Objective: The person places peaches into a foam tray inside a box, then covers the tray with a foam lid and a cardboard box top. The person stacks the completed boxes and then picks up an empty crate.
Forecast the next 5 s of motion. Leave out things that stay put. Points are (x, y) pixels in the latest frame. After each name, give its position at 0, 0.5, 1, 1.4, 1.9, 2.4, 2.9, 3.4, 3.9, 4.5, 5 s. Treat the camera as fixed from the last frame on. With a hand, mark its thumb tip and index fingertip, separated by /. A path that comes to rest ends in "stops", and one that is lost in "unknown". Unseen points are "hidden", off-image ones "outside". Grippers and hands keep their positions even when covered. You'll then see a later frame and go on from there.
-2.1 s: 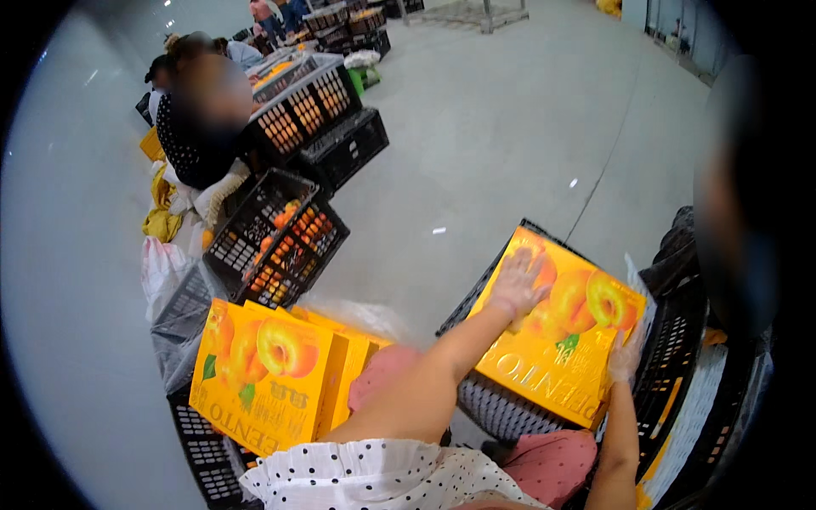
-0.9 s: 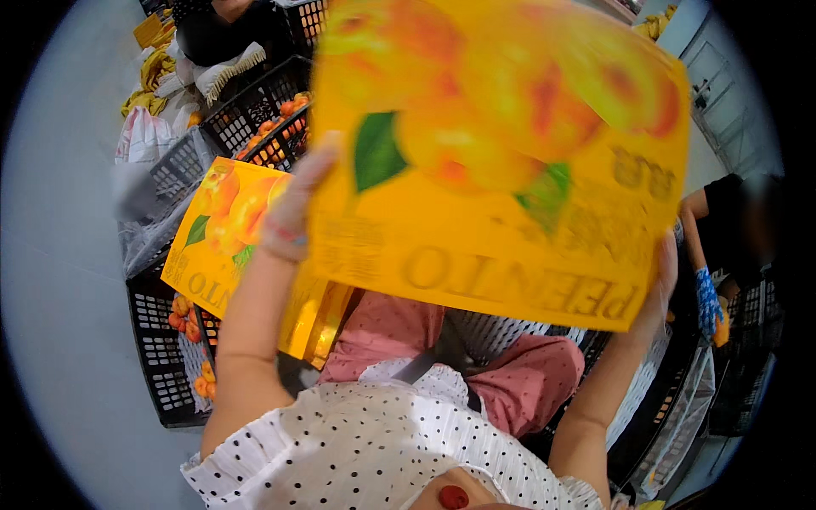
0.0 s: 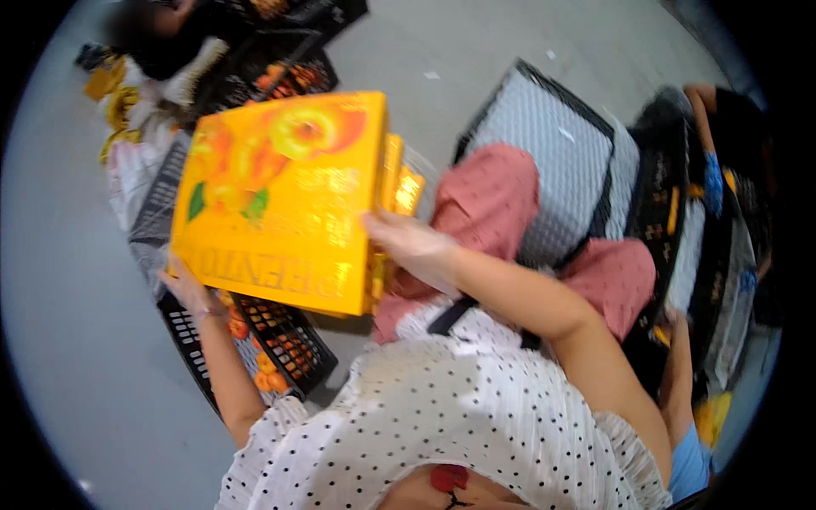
yellow peach gift box: (281, 198) (283, 200) (287, 225) (290, 223) (295, 197) (467, 14) (575, 110) (552, 122) (553, 121) (569, 90) (558, 90)
yellow peach gift box: (389, 178) (389, 210) (397, 253) (397, 250) (457, 194) (540, 116) (549, 150) (554, 177) (553, 175) (534, 176) (534, 176)
left hand: (175, 256)/(175, 252) (256, 277)/(281, 249) unknown
right hand: (370, 217)/(366, 208) (403, 111)/(403, 117) (392, 173)/(395, 194) (389, 181)/(393, 195) (422, 174)/(420, 183) (575, 88)/(565, 82) (616, 138)/(606, 131) (623, 139)/(609, 128) (626, 144)/(609, 129) (624, 148)/(598, 134) (627, 152)/(605, 135)

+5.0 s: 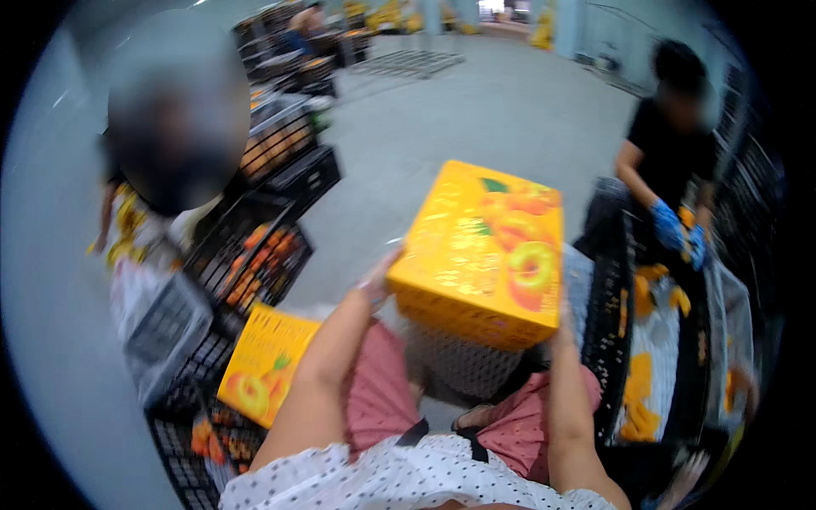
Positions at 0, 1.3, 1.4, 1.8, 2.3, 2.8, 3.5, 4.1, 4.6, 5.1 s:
yellow peach gift box: (270, 363) (293, 379) (296, 378) (291, 374) (301, 382) (300, 385) (437, 225) (495, 235) (477, 306) (477, 306)
left hand: (404, 246)/(422, 251) (297, 405)/(268, 403) (298, 411)/(264, 414) (271, 404)/(278, 409) (270, 424)/(280, 428) (263, 429)/(284, 415) (296, 243)/(313, 217) (417, 209)/(437, 216) (277, 381)/(270, 387) (311, 417)/(321, 412)
right hand: (566, 280)/(544, 270) (546, 289)/(538, 279) (414, 303)/(406, 292) (329, 322)/(340, 309) (342, 337)/(349, 346) (334, 360)/(342, 345) (543, 227)/(538, 203) (579, 253)/(571, 251) (520, 355)/(512, 349) (339, 411)/(334, 399)

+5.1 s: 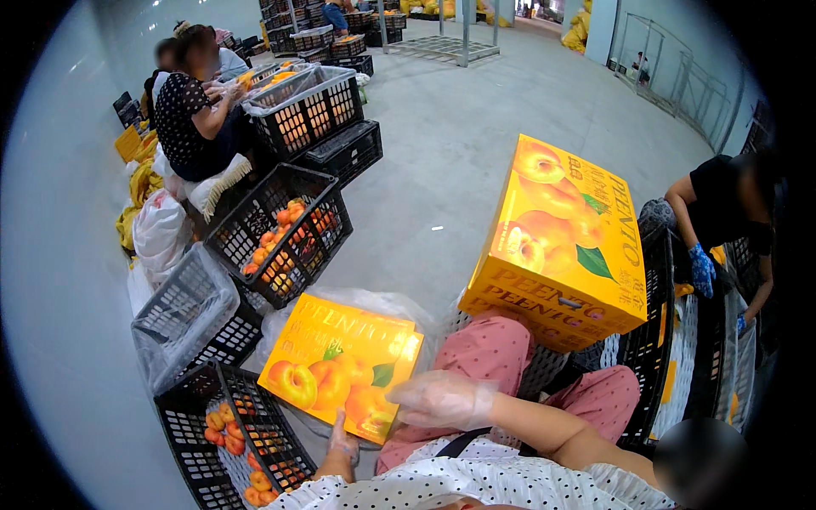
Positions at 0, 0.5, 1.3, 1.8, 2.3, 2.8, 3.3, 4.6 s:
yellow peach gift box: (342, 366) (319, 339) (598, 214) (585, 233) (580, 226) (587, 206) stops
yellow peach gift box: hidden (410, 379) (410, 379) (410, 379) (410, 379) (410, 379) (333, 362) (340, 289)
left hand: (341, 410)/(349, 404) (291, 390)/(300, 378) (492, 143)/(504, 147) (506, 212)/(516, 206) (465, 231)/(467, 231) (333, 393)/(348, 400) (344, 390)/(358, 389) (349, 411)/(366, 410)
right hand: (408, 414)/(400, 401) (438, 388)/(427, 371) (688, 304)/(686, 266) (637, 323)/(656, 295) (645, 315)/(647, 300) (629, 334)/(617, 328) (617, 347)/(612, 345) (404, 336)/(405, 315)

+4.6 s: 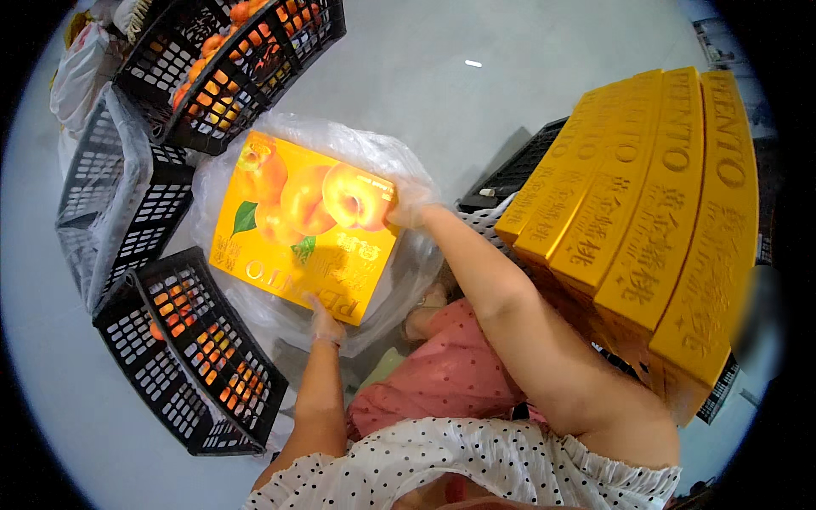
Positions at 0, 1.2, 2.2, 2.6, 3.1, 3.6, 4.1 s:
yellow peach gift box: (631, 210) (631, 210) (631, 210) (561, 215) (553, 202) (524, 175) (523, 160)
yellow peach gift box: (708, 217) (708, 217) (708, 217) (605, 223) (597, 206) (560, 175) (562, 149)
yellow peach gift box: (306, 227) hidden (703, 230) (705, 267) (700, 256) (717, 277) (718, 256)
left hand: (305, 296)/(324, 287) (176, 455)/(90, 433) (745, 283)/(707, 175) (568, 197)/(559, 137) (547, 190)/(527, 144) (494, 176)/(511, 172) (483, 167)/(495, 163)

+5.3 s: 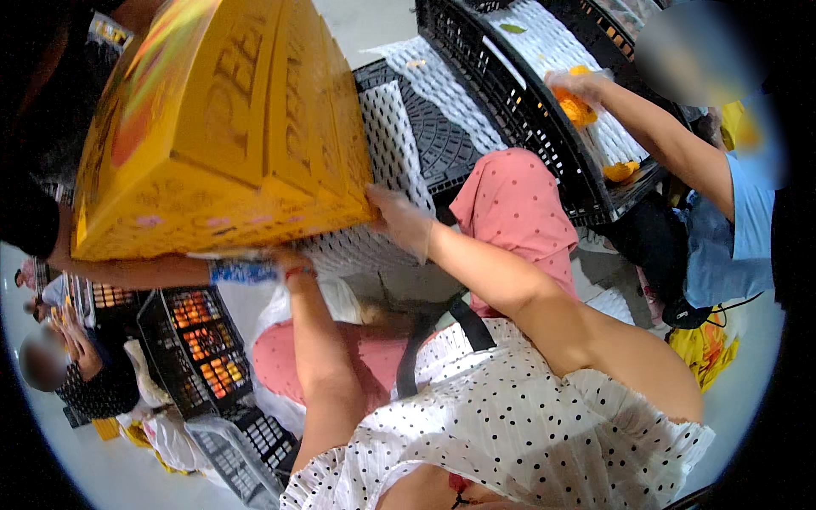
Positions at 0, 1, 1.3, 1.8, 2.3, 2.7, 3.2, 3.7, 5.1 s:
white foam net sheet: (383, 172) (383, 172) (383, 172) (383, 172) (358, 174) (361, 176) (350, 155) (297, 124) (297, 124)
left hand: (300, 234)/(282, 224) (365, 238)/(363, 234) (354, 254)/(346, 239) (280, 300)/(264, 289) (360, 203)/(338, 198) (354, 192)/(346, 199) (353, 148)/(345, 144) (390, 190)/(385, 175) (219, 408)/(224, 389)
right hand: (369, 191)/(361, 189) (566, 182)/(584, 151) (564, 164)/(574, 149) (554, 133)/(561, 133) (557, 140)/(565, 129) (560, 146)/(569, 139) (561, 147)/(568, 126) (574, 163)/(587, 135) (284, 141)/(306, 147)

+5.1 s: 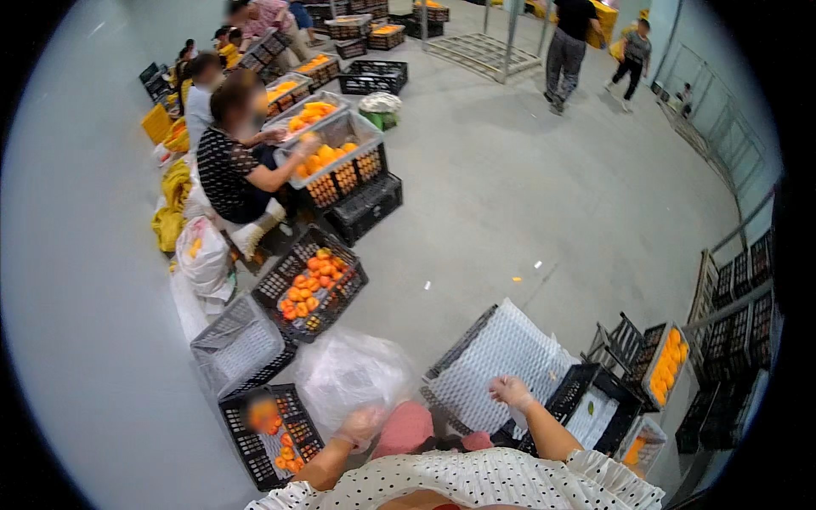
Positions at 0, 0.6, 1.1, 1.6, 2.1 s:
left hand: (379, 418)/(382, 411) (306, 447)/(309, 452) (305, 410)/(309, 407) (301, 408)/(307, 413) (335, 261)/(336, 275)
right hand: (491, 386)/(490, 392) (503, 394)/(507, 394) (507, 396)/(508, 399) (497, 336)/(498, 339) (545, 273)/(543, 275)

